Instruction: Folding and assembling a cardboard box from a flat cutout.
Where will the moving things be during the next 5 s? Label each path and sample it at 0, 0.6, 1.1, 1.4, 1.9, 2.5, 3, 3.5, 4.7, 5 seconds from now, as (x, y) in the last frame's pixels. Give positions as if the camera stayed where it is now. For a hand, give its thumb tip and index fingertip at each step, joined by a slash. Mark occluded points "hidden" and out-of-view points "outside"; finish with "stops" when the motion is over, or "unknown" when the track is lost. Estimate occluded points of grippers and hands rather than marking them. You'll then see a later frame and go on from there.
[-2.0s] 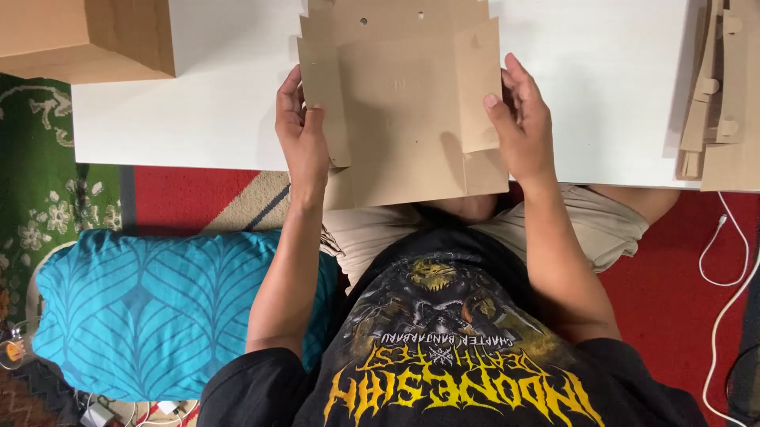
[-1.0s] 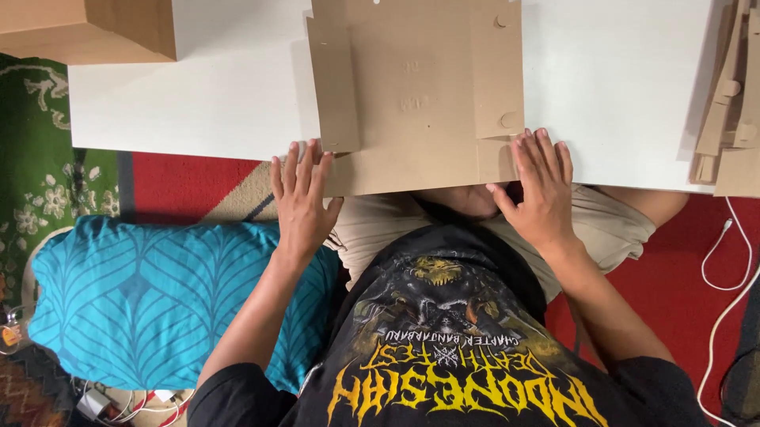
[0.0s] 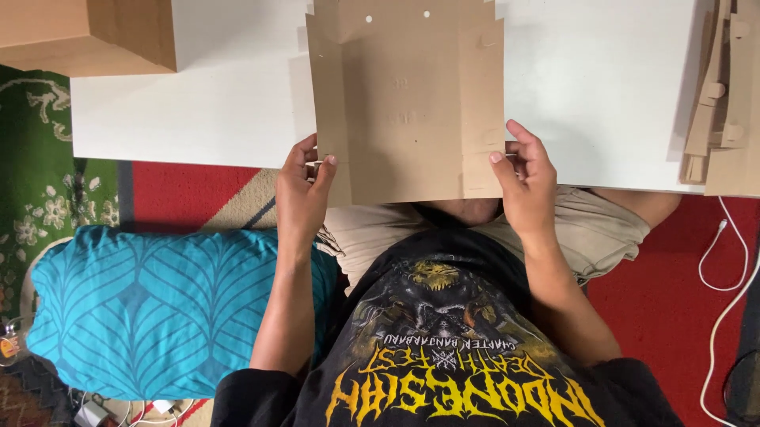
left hand: (331, 160)/(319, 136) (322, 162)/(319, 127) (344, 209)/(340, 184) (365, 207)/(342, 182) (365, 207)/(361, 173) (353, 173)/(333, 151) (350, 159)/(336, 127) (350, 145)/(335, 118) (350, 137)/(337, 115) (345, 137)/(328, 111)
right hand: (494, 156)/(511, 125) (511, 144)/(500, 130) (488, 187)/(488, 174) (459, 196)/(476, 164) (473, 192)/(495, 155) (477, 163)/(497, 117) (480, 146)/(480, 118) (485, 139)/(476, 119) (484, 132)/(490, 103) (507, 123)/(513, 95)

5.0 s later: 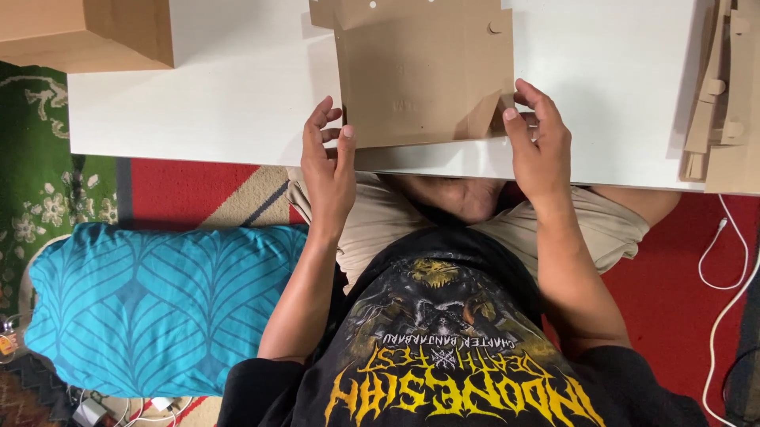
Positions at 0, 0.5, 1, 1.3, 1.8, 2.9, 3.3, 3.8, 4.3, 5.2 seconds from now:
left hand: (347, 125)/(329, 100) (456, 160)/(437, 120) (474, 140)/(475, 107) (470, 139)/(472, 109) (468, 138)/(470, 108) (471, 147)/(473, 112) (467, 142)/(471, 114) (465, 144)/(472, 128) (474, 123)/(469, 125) (473, 126)/(474, 87)
right hand: (509, 113)/(515, 84) (506, 121)/(503, 92) (495, 117)/(500, 83) (492, 120)/(495, 83) (492, 118)/(519, 74) (494, 117)/(504, 80) (488, 124)/(498, 86) (482, 125)/(491, 98) (487, 122)/(490, 105) (492, 130)/(499, 93)

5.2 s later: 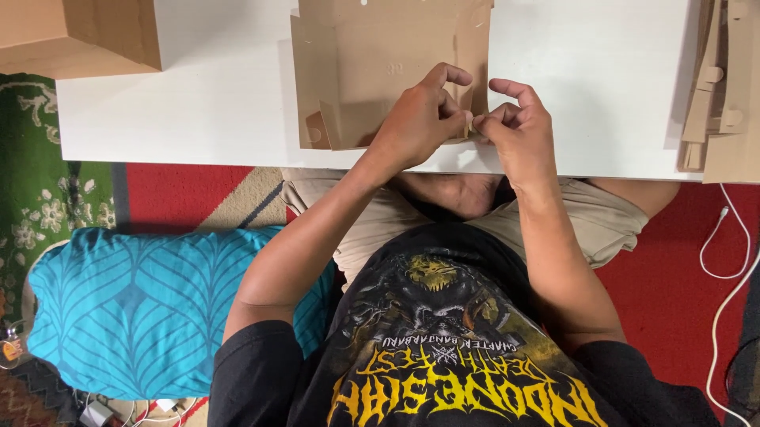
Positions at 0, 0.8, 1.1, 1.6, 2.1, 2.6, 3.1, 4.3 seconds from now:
left hand: (465, 120)/(465, 81) (470, 122)/(468, 102) (474, 122)/(475, 95) (465, 125)/(476, 114) (465, 130)/(465, 117) (463, 125)/(459, 129) (456, 128)/(455, 121) (459, 112)/(470, 109)
right hand: (485, 124)/(491, 87) (484, 121)/(492, 84) (485, 121)/(490, 85) (485, 122)/(488, 84) (484, 118)/(486, 99) (477, 117)/(481, 102) (476, 116)/(473, 113) (484, 115)/(478, 107)

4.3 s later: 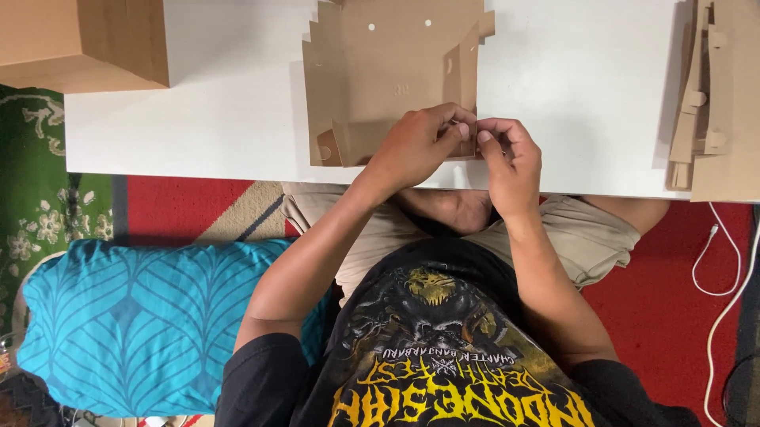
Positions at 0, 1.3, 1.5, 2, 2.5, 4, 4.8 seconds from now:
brown cardboard box cutout: (400, 75) (411, 64) (412, 62) (410, 61) (412, 65) (414, 60) (409, 59)
left hand: (460, 132)/(470, 128) (338, 135)/(340, 113) (343, 134)/(341, 110) (351, 141)/(346, 111) (354, 138)/(345, 109) (347, 136)/(348, 117) (349, 137)/(349, 129)
right hand: (484, 135)/(478, 127) (351, 127)/(341, 104) (353, 124)/(342, 103) (360, 129)/(348, 106) (362, 126)/(353, 101) (366, 131)/(356, 112) (368, 134)/(356, 113)

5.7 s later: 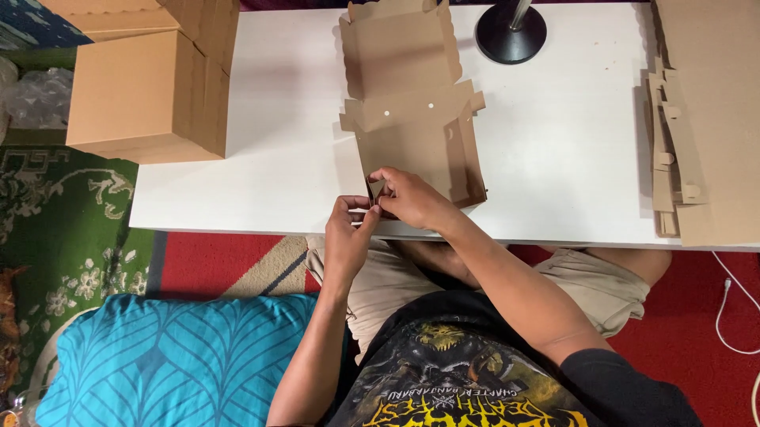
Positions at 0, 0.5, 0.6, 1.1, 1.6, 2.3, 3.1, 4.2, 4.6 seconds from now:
left hand: (376, 208)/(368, 203) (366, 207)/(360, 199) (366, 208)/(360, 200) (360, 212)/(349, 191) (356, 209)/(350, 198) (358, 204)/(345, 197) (348, 206)/(348, 205) (360, 206)/(353, 196) (371, 200)/(354, 192)
right hand: (385, 202)/(376, 180) (376, 201)/(367, 181) (376, 201)/(367, 181) (372, 204)/(365, 181) (385, 201)/(372, 185) (422, 187)/(415, 171) (468, 198)/(474, 173) (454, 198)/(470, 158) (460, 199)/(475, 161)

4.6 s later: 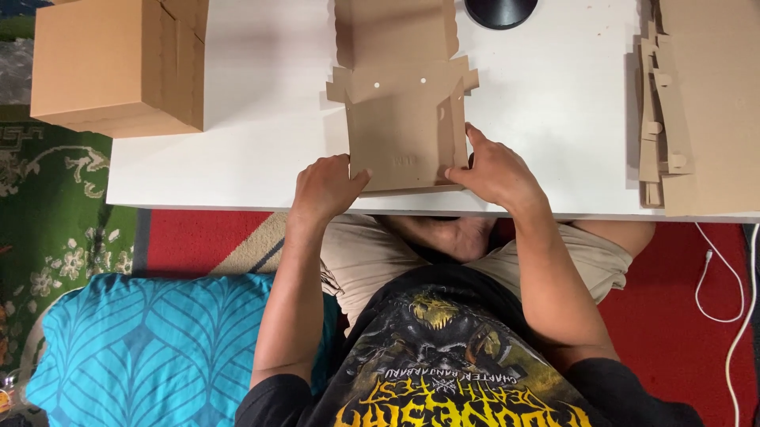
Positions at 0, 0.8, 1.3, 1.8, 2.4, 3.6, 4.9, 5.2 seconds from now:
left hand: (362, 174)/(344, 166) (354, 179)/(342, 154) (358, 174)/(341, 151) (355, 176)/(342, 151) (355, 177)/(344, 151) (380, 191)/(374, 181) (393, 195)/(358, 141) (391, 203)/(355, 149)
right hand: (455, 171)/(471, 131) (459, 167)/(471, 126) (458, 163)/(472, 122) (461, 173)/(476, 128) (470, 166)/(480, 124) (461, 186)/(464, 177) (455, 183)/(471, 150) (452, 189)/(466, 157)

